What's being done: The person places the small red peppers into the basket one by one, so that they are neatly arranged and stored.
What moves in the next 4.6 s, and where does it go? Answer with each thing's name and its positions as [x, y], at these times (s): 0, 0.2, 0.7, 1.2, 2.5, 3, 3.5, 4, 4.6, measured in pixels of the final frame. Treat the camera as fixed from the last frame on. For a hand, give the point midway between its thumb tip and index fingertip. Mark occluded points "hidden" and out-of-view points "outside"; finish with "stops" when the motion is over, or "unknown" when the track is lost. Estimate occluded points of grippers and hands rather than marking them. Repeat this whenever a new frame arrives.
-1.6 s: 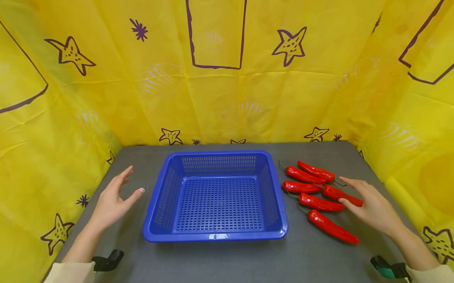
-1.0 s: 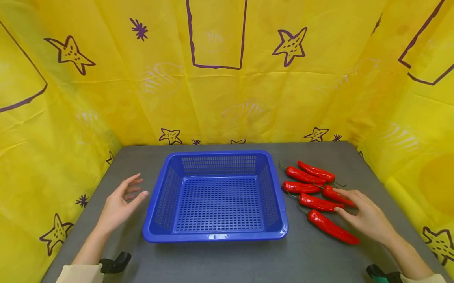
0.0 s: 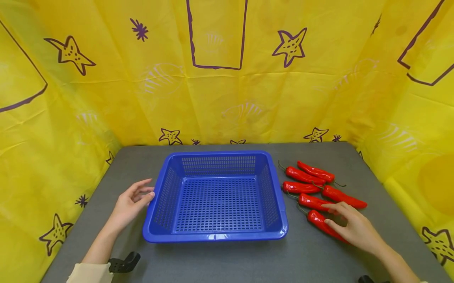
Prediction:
red pepper: [329, 226] [329, 226] [329, 225] [330, 226] [321, 201] [314, 189] [305, 177] [292, 171] [276, 169]
right hand: [324, 217] [323, 220] [322, 222] [321, 225] [315, 200] [307, 187] [300, 173] [289, 165] [269, 158]

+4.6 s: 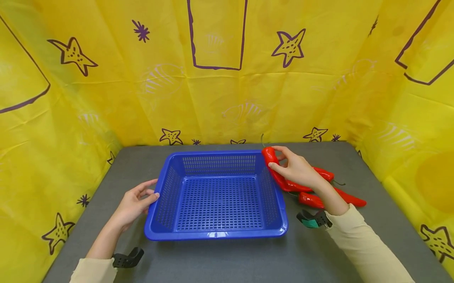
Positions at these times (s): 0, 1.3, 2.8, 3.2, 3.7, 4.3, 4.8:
red pepper: [275, 168] [226, 175] [196, 190] [194, 195] [188, 200] [188, 200] [185, 201]
right hand: [269, 157] [219, 163] [192, 179] [190, 184] [184, 189] stops

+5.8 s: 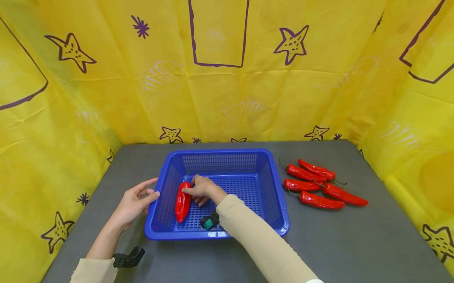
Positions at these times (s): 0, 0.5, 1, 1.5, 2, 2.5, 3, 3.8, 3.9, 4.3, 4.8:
right hand: [184, 190] [187, 179] [187, 171] [195, 166] [217, 161] [245, 158] [275, 161] [307, 177] [308, 179] [313, 185] [315, 192]

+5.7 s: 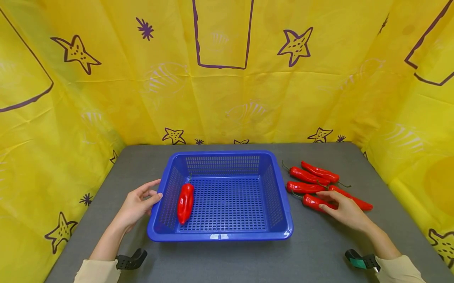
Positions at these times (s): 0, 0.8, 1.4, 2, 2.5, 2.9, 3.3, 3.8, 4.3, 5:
red pepper: [322, 204] [323, 205] [323, 203] [321, 196] [314, 186] [309, 179] [303, 172] [296, 167] [283, 163] [262, 162]
right hand: [317, 202] [319, 207] [319, 204] [317, 195] [310, 186] [305, 179] [301, 170] [291, 164] [277, 157] [256, 156]

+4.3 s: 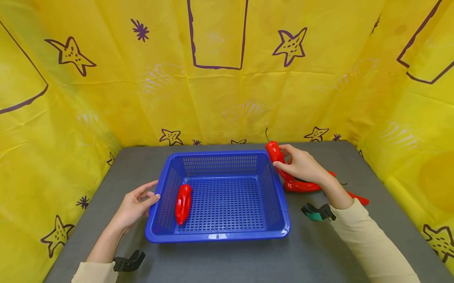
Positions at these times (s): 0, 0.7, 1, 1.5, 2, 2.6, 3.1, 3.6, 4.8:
red pepper: [279, 162] [258, 162] [249, 164] [236, 169] [225, 175] [216, 181] [211, 187] [208, 192] [205, 200]
right hand: [274, 157] [253, 155] [243, 159] [230, 165] [219, 171] [210, 177] [205, 183] [201, 190] [199, 197]

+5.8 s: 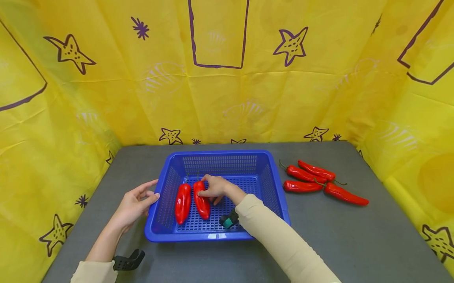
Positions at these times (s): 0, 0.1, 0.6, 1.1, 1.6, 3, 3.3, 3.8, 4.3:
right hand: [196, 190] [196, 190] [195, 192] [194, 193] [196, 189] [206, 174] [211, 171] [228, 162] [255, 160]

